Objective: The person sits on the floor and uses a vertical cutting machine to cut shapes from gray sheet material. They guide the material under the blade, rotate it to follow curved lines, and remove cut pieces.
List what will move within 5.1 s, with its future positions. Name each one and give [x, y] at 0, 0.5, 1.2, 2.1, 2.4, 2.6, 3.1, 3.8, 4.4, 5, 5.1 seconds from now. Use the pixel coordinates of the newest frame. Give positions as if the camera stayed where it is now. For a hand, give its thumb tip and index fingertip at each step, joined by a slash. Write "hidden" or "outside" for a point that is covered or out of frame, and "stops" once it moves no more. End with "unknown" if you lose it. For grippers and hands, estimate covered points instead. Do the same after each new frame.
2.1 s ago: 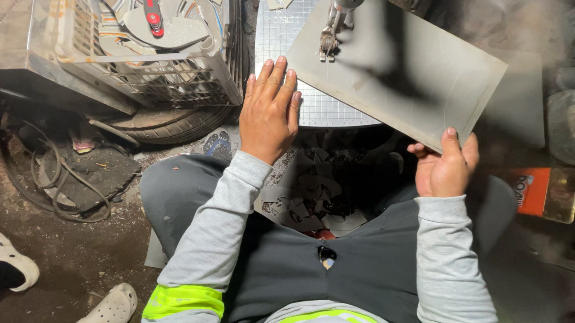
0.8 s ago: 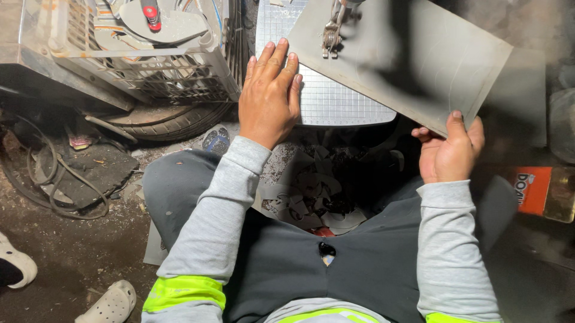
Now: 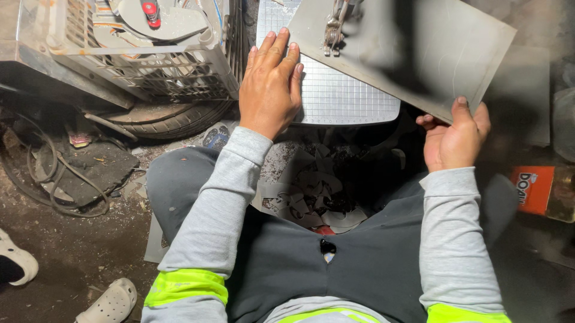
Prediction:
large gray sheet: [407, 41] [406, 39] [407, 37] [419, 22] [428, 37] [427, 51] [432, 80] [384, 115] [382, 93] stops
curved gray offcut: hidden hidden hidden hidden hidden [289, 12] [131, 100] hidden hidden hidden hidden
left hand: [299, 66]/[295, 46] [297, 61]/[295, 41] [298, 53]/[294, 32] unknown
right hand: [463, 98]/[461, 91] [461, 96]/[460, 88] [460, 91]/[459, 82] [462, 73]/[459, 63] [469, 87]/[464, 78] [469, 100]/[466, 92] [494, 122]/[484, 107] [461, 127]/[451, 109] [449, 91]/[446, 78] [451, 87]/[448, 76] [451, 87]/[448, 77]

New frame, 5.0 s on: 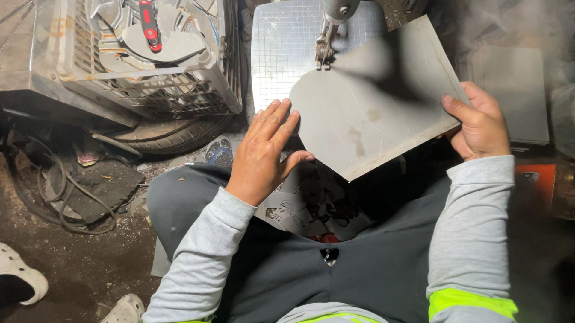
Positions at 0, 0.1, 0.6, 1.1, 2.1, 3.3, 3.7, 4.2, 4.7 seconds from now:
large gray sheet: [377, 102] [378, 103] [379, 101] [378, 97] [381, 88] [381, 81] stops
left hand: [311, 157]/[296, 112] [311, 156]/[296, 112] [312, 155]/[296, 111] [313, 150]/[296, 108] [313, 144]/[301, 113] [313, 135]/[301, 104] [315, 134]/[300, 102] [318, 145]/[305, 117] [327, 136]/[305, 123]
right hand: [445, 95]/[442, 85] [445, 95]/[442, 86] [446, 94]/[442, 85] [447, 90]/[441, 81] [449, 82]/[444, 72] [451, 75]/[445, 64] [452, 73]/[444, 60] [442, 117]/[467, 60] [433, 115]/[468, 61]

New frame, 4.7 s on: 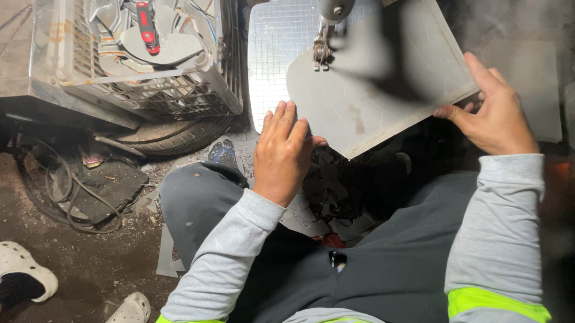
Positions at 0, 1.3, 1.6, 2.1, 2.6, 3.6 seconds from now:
large gray sheet: [380, 75] [381, 67] [383, 66] [382, 62] [382, 59] [378, 64]
left hand: [325, 137]/[302, 124] [330, 136]/[303, 116] [331, 132]/[304, 116] [329, 128]/[303, 113] [327, 124]/[301, 107] [316, 119]/[296, 94]
right hand: [432, 113]/[467, 57] [432, 103]/[473, 48] [434, 101]/[474, 47] [434, 99]/[475, 47] [433, 97]/[475, 47] [421, 112]/[471, 70]

